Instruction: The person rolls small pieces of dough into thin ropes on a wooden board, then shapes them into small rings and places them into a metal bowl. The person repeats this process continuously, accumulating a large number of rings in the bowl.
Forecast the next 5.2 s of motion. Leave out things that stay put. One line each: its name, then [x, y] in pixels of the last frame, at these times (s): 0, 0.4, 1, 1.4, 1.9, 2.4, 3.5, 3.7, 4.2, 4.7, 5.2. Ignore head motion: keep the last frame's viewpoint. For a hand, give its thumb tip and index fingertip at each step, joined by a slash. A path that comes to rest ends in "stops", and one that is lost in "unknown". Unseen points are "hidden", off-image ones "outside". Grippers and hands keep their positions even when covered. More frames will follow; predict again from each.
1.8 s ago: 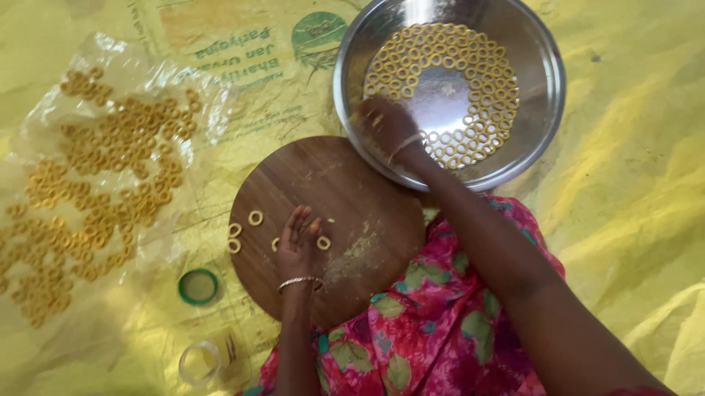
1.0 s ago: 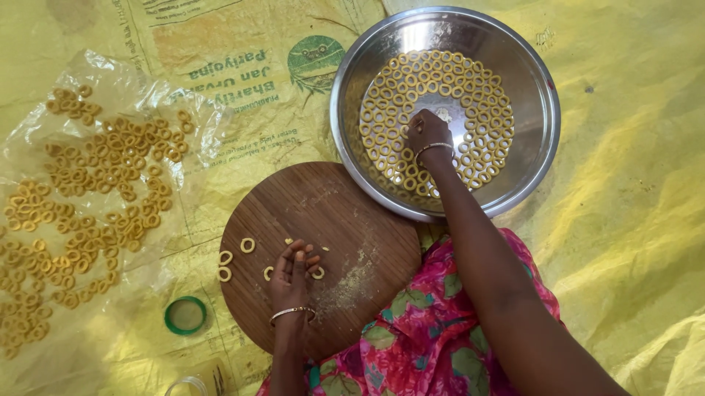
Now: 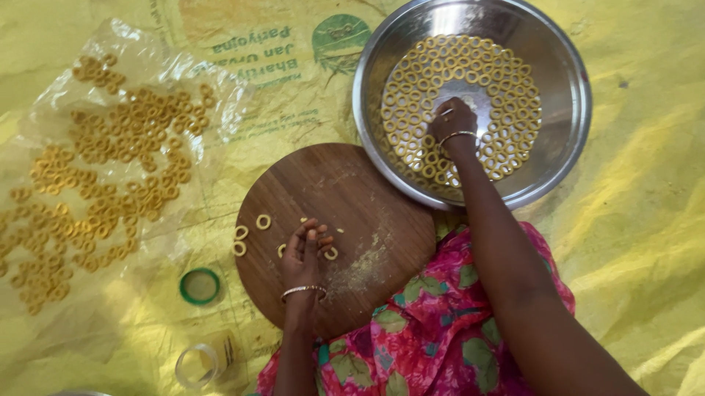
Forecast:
small yellow dough ring: [331, 253] [331, 253] [327, 219] [429, 137] [425, 136] [428, 136] hidden hidden hidden hidden hidden
small yellow dough ring: [283, 251] hidden hidden hidden hidden hidden [307, 231] [320, 226] [382, 178] [436, 137] [437, 136]
left hand: [312, 233]/[315, 224] [302, 237]/[298, 234] [294, 237]/[287, 230] [297, 241]/[291, 232] [300, 241]/[295, 233] [299, 240]/[294, 233] [297, 236]/[295, 232] [311, 229]/[305, 224] [318, 232]/[310, 225] stops
right hand: [442, 116]/[441, 113] [336, 218]/[332, 210] [337, 219]/[334, 210] [438, 130]/[439, 128] [428, 135]/[433, 133] [434, 135]/[436, 134] [331, 218]/[330, 207] [322, 229]/[316, 218] [434, 133]/[434, 131] [436, 134]/[437, 135] [443, 135]/[437, 135]

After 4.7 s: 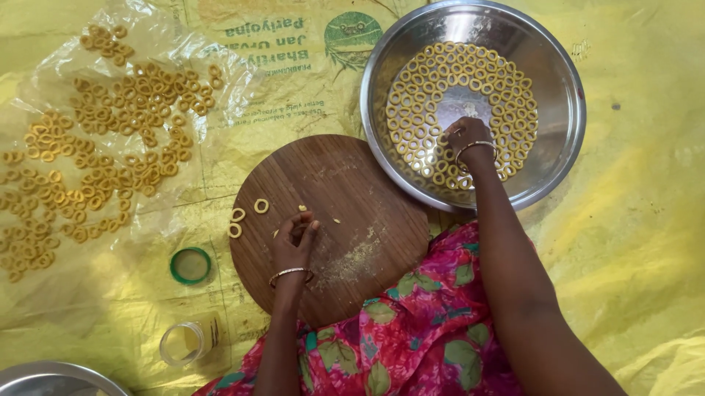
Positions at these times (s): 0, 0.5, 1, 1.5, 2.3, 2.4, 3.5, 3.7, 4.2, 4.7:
left hand: [317, 223]/[310, 215] [317, 222]/[311, 215] [315, 221]/[309, 213] [311, 218]/[309, 211] [295, 212]/[296, 207] [274, 208]/[274, 204] [242, 223]/[244, 219] [252, 221]/[253, 216] [256, 222]/[256, 215] [247, 224]/[248, 218]
right hand: [448, 134]/[448, 134] [454, 135]/[448, 135] [461, 138]/[460, 136] [548, 159]/[551, 159] [536, 175]/[579, 163] [491, 160]/[509, 139] [415, 121]/[417, 118] [438, 121]/[441, 118] [432, 118]/[432, 118] [433, 117]/[429, 117]

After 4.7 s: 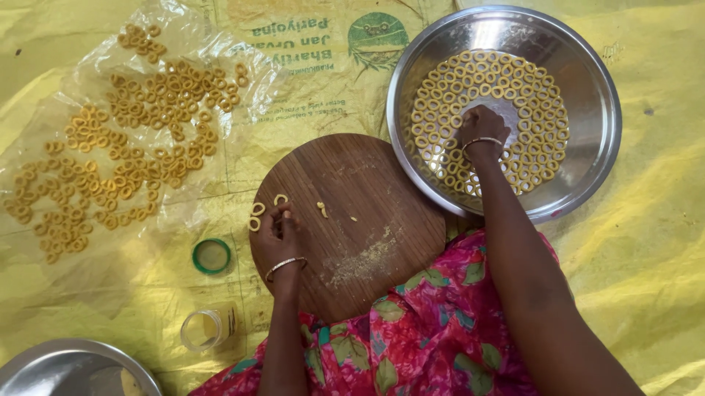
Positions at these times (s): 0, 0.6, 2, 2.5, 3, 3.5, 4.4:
small yellow dough ring: [281, 200] [281, 200] [473, 132] [470, 131] hidden hidden hidden
small yellow dough ring: [258, 208] [258, 208] [258, 208] [258, 208] [258, 208] [257, 205] [474, 132]
left hand: [288, 213]/[289, 207] [258, 210]/[258, 201] [289, 209]/[289, 203] [288, 211]/[287, 205] [241, 216]/[235, 206] [234, 225]/[225, 211] [248, 215]/[244, 207]
right hand: [470, 118]/[466, 118] [296, 194]/[292, 187] [475, 132]/[476, 127] [470, 135]/[472, 133] [441, 131]/[439, 130] [266, 196]/[262, 189] [485, 130]/[480, 124]

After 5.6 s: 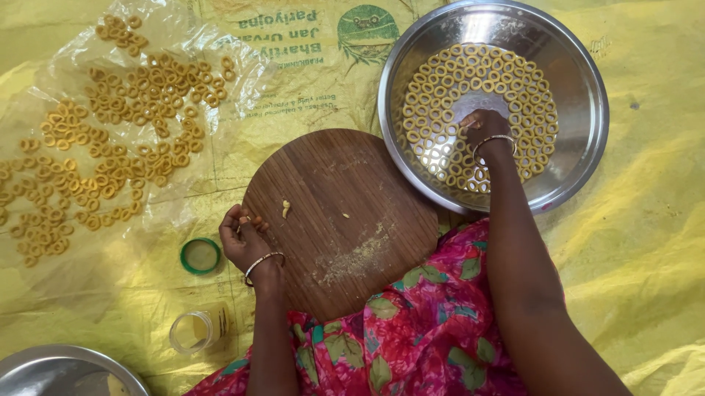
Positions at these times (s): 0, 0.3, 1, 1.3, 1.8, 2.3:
small yellow dough ring: [243, 221] [243, 221] [243, 221] [232, 222] [438, 132] hidden
left hand: [242, 217]/[239, 208] [240, 217]/[238, 209] [202, 229]/[192, 216] [192, 236]/[181, 221] [215, 225]/[208, 215] [223, 220]/[221, 210]
right hand: [465, 131]/[465, 125] [469, 130]/[466, 126] [323, 196]/[316, 185] [236, 214]/[229, 206] [426, 125]/[429, 114] [473, 135]/[479, 130]

